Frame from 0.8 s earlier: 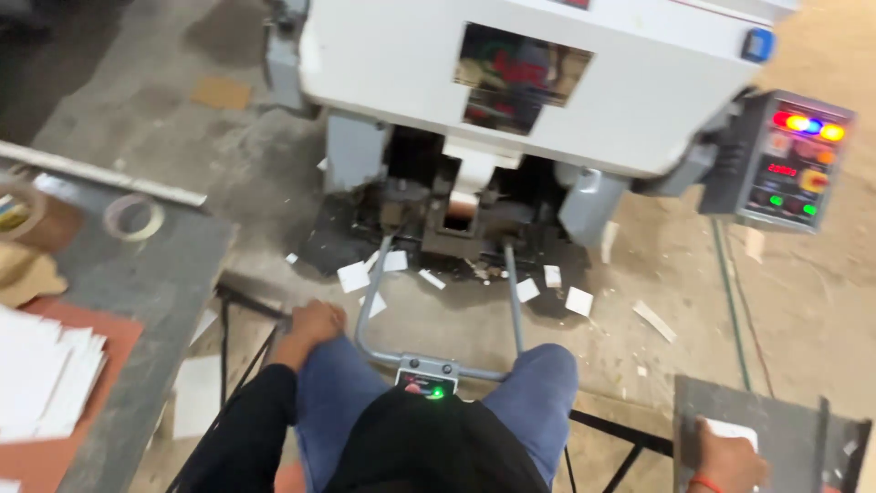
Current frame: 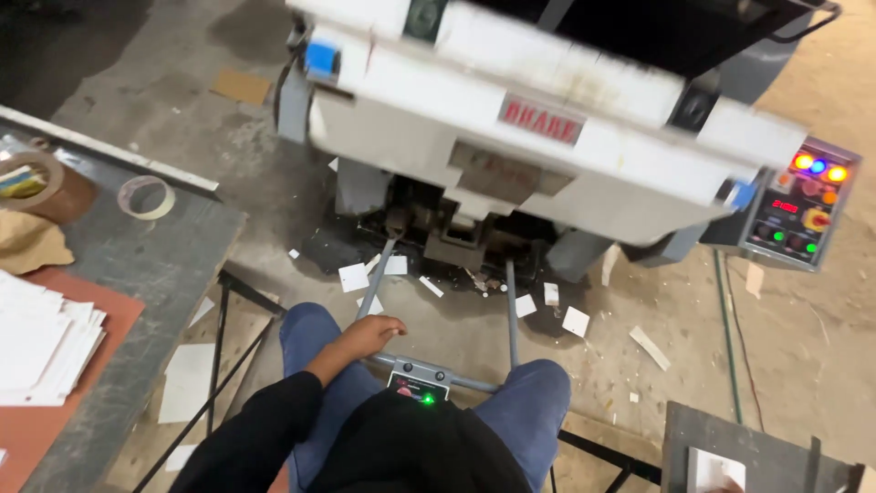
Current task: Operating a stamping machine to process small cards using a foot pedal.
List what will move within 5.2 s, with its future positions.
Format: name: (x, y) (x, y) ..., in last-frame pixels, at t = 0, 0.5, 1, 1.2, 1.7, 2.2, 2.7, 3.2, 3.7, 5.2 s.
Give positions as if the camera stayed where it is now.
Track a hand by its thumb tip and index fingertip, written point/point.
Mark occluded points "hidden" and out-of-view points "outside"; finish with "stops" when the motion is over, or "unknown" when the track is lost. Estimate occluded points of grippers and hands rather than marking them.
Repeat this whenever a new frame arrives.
small white card: hidden (486, 231) (151, 253) (69, 295) (78, 289) (78, 289) (78, 289) (78, 289) hidden hidden
small white card: (614, 353) (527, 251) (512, 176) (534, 125) hidden hidden hidden (470, 271) (51, 297) (46, 314)
small white card: hidden (722, 480) (722, 480) (722, 480) (722, 480) (729, 486) (610, 360) (494, 237) (521, 136) hidden
left hand: (402, 331)/(407, 331) (498, 288)/(495, 247) (170, 291)/(159, 274) (73, 337)/(70, 318) (285, 281)/(290, 265) (400, 350)/(393, 342) (432, 303)/(423, 300) (464, 332)/(471, 284) (76, 326)/(70, 308) (437, 323)/(442, 318)

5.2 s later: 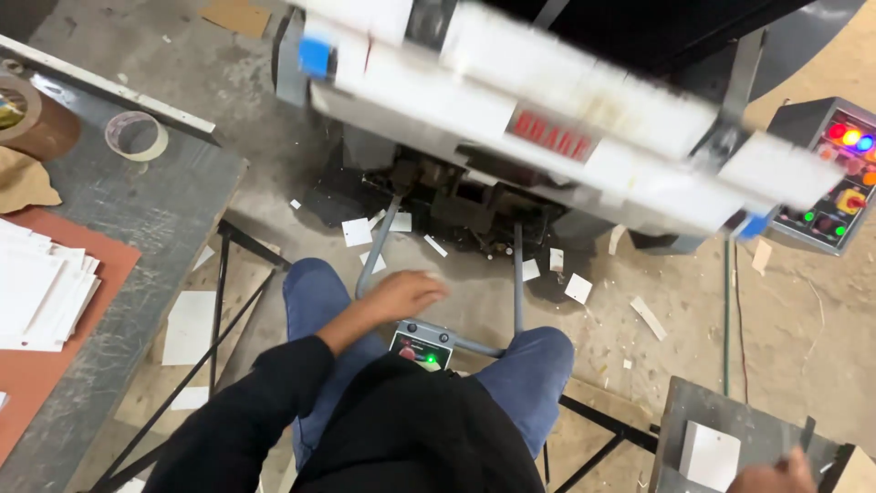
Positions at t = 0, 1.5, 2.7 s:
left hand: (439, 299)/(445, 294) (370, 284)/(383, 261) (492, 317)/(508, 298)

